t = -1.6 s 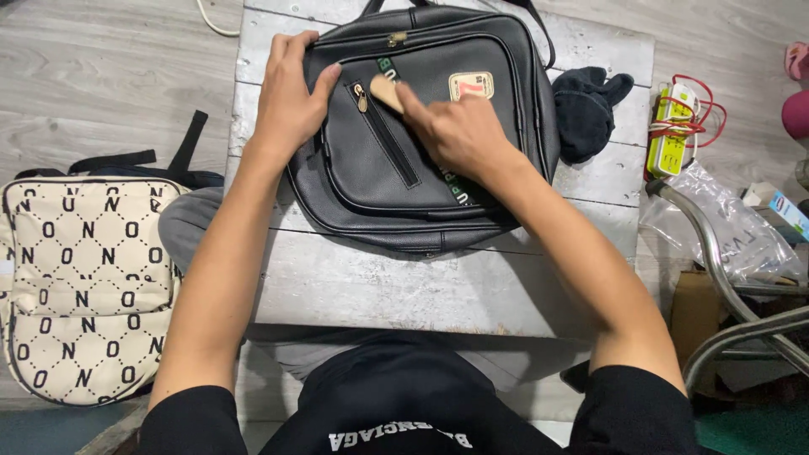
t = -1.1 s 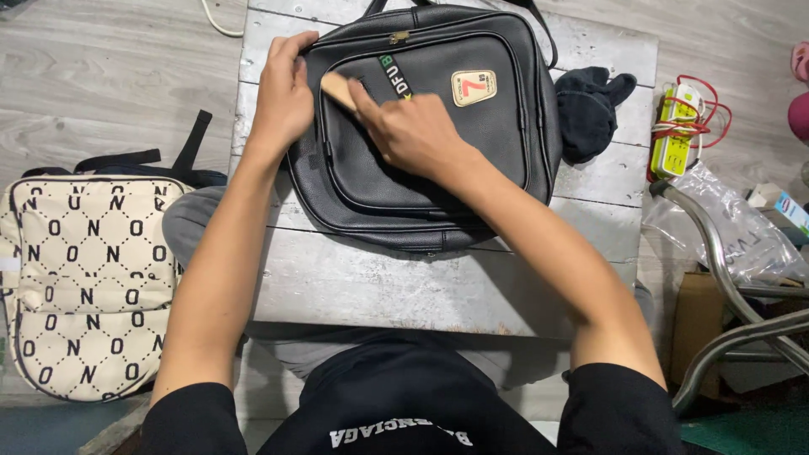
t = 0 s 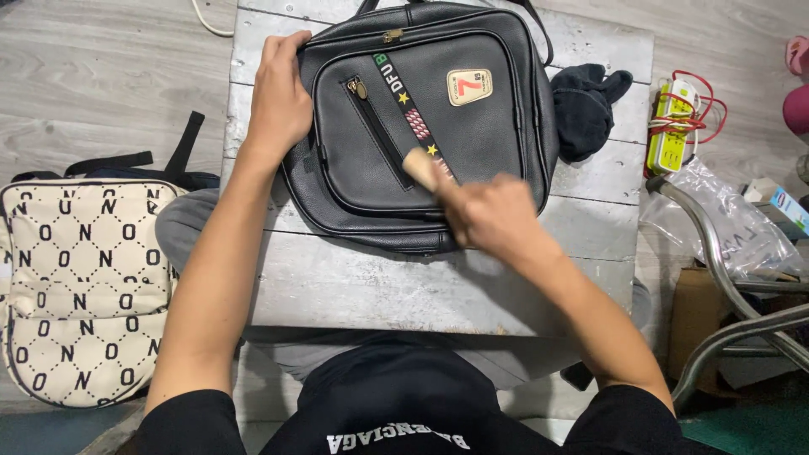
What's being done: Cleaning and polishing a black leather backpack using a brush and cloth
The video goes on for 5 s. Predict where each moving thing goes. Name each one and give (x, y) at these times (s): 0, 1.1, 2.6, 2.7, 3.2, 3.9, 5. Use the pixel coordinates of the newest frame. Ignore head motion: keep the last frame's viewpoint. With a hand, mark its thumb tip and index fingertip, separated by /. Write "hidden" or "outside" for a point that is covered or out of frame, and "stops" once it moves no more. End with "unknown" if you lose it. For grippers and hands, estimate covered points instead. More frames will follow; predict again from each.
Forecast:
wooden-handled brush: (434, 181) (499, 176) (462, 66) (440, 77) (416, 76) (601, 108) (571, 186)
dark cloth: (584, 111) (584, 111) (584, 111) (584, 111) (584, 111) (584, 111) (577, 96)
left hand: (294, 66)/(308, 34) (297, 63)/(306, 31) (291, 76)/(307, 35) (291, 75)/(307, 33) (290, 83)/(304, 34) (331, 87)/(365, 59) (357, 95)/(354, 91)
right hand: (447, 197)/(435, 162) (507, 189)/(507, 160) (458, 84)/(467, 55) (437, 101)/(446, 67) (424, 121)/(425, 70) (584, 137)/(608, 100) (577, 109)/(574, 80)

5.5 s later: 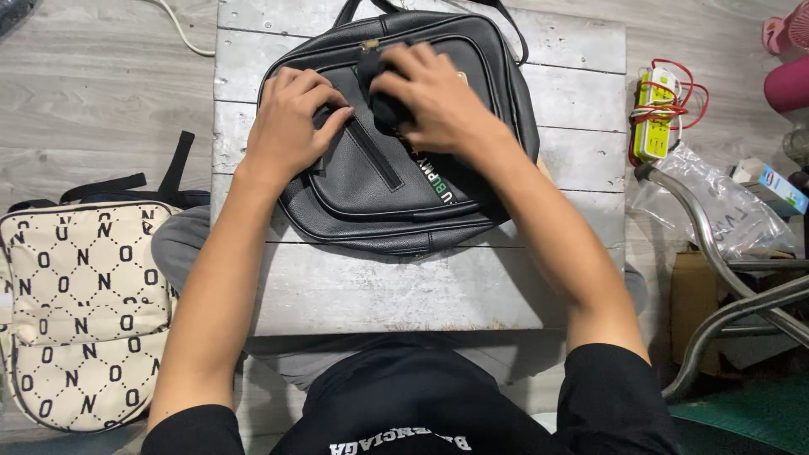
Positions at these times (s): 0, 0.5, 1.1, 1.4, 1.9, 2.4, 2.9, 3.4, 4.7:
dark cloth: (386, 91) (469, 178) (431, 81) (463, 178) (380, 83) (474, 157) (451, 62) (379, 79) (357, 105)
left hand: (345, 111)/(340, 107) (344, 115)/(339, 108) (343, 116)/(339, 108) (343, 116)/(340, 108) (341, 117)/(340, 108) (342, 117)/(342, 109) (343, 117)/(342, 108) (341, 117)/(341, 108) (321, 97)/(333, 89)
right hand: (410, 121)/(381, 80) (475, 183)/(469, 162) (438, 112)/(426, 79) (472, 200)/(461, 178) (394, 117)/(374, 82) (468, 182)/(472, 151) (448, 101)/(443, 67) (400, 125)/(376, 94) (385, 148)/(365, 121)

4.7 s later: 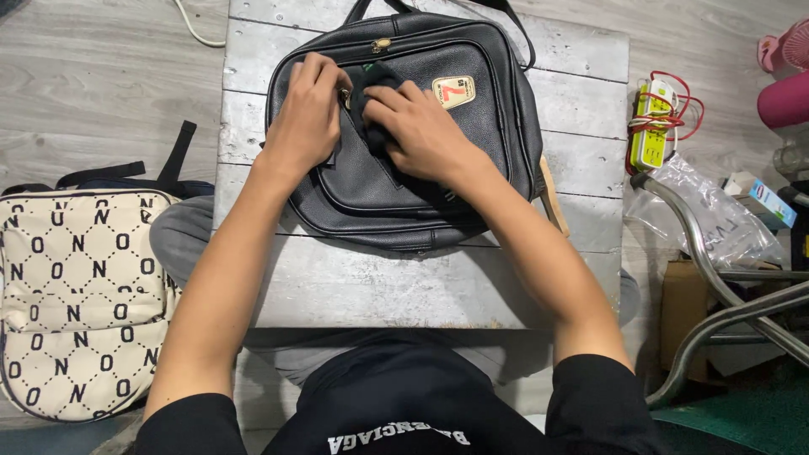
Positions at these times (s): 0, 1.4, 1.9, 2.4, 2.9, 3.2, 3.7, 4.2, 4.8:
dark cloth: (370, 101) (343, 157) (330, 135) (410, 204) (322, 106) (320, 101) (326, 89) (439, 181) (619, 112)
left hand: (331, 92)/(344, 85) (318, 72)/(336, 49) (319, 60)/(337, 51) (324, 65)/(340, 52) (290, 43)/(332, 51) (289, 44)/(330, 50) (300, 51)/(335, 54) (371, 113)/(362, 73) (451, 212)/(448, 161)
right hand: (393, 146)/(375, 118) (368, 196)/(343, 179) (357, 181)/(337, 165) (433, 224)/(408, 210) (342, 155)/(321, 125) (335, 130)/(323, 106) (339, 139)/(323, 113) (453, 194)/(436, 174) (616, 128)/(616, 104)

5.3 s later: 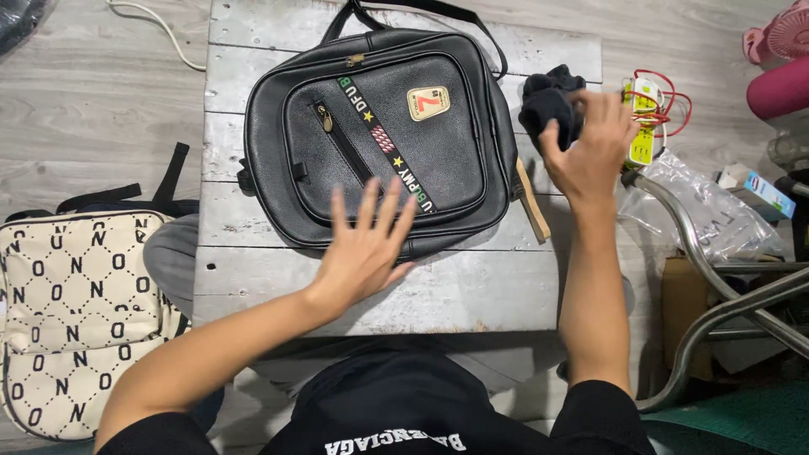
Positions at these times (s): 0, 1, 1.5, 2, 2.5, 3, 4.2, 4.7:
black leather backpack: (379, 142) (335, 91) (362, 135) (398, 133) stops
wooden-handled brush: (530, 201) (559, 119) (550, 110) (455, 159) (427, 182) (448, 202) (329, 71) (310, 169)
left hand: (410, 261)/(412, 197) outside/(184, 18) (245, 102)/(252, 116) (357, 235)/(365, 197) (223, 165)/(214, 133) (271, 76)/(265, 82) (281, 85)/(286, 50) (285, 86)/(288, 52)
right hand: (549, 125)/(569, 99) (548, 138)/(554, 108) (533, 133)/(546, 84) (458, 172)/(452, 136) (442, 193)/(423, 163) (467, 204)/(449, 190) (361, 88)/(339, 59) (347, 159)/(321, 147)

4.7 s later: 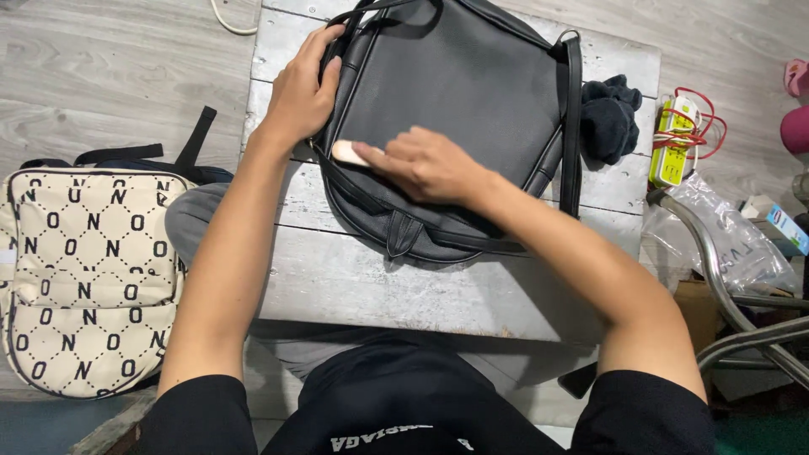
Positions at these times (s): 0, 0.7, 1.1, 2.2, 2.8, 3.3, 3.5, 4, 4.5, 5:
wooden-handled brush: (359, 155) (429, 46) (456, 19) (400, 169) (435, 171) (453, 149) (497, 64) (529, 94) (544, 121) (545, 278)
left hand: (332, 64)/(340, 28) (349, 66)/(340, 28) stops
right hand: (385, 148)/(362, 133) (441, 76)/(424, 43) (466, 46)/(451, 27) (427, 172)/(404, 148) (454, 176)/(439, 161) (471, 159)/(456, 143) (495, 87)/(487, 70) (532, 115)/(526, 93) (550, 141)/(538, 120) (563, 284)/(553, 269)

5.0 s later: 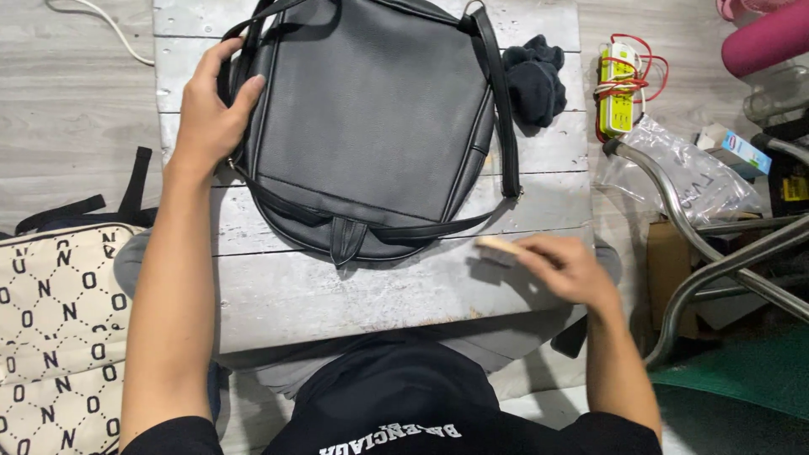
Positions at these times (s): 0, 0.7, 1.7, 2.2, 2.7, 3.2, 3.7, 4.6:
wooden-handled brush: (508, 252) (488, 245) stops
dark cloth: (535, 82) (524, 68) (445, 87) (404, 39) (335, 22) (320, 26) (467, 123) (544, 62)
left hand: (257, 85)/(241, 44) (265, 90)/(241, 45) (273, 96)/(260, 56) (275, 99)/(264, 60) (251, 85)/(261, 57) (252, 84)/(260, 58) (255, 83)/(261, 59) (263, 81)/(260, 54)
right hand: (521, 256)/(508, 243) (522, 96)/(512, 54) (441, 110)/(429, 83) (407, 76)/(393, 44) (342, 37)/(326, 19) (335, 56)/(312, 38) (489, 127)/(463, 107) (571, 313)/(604, 318)

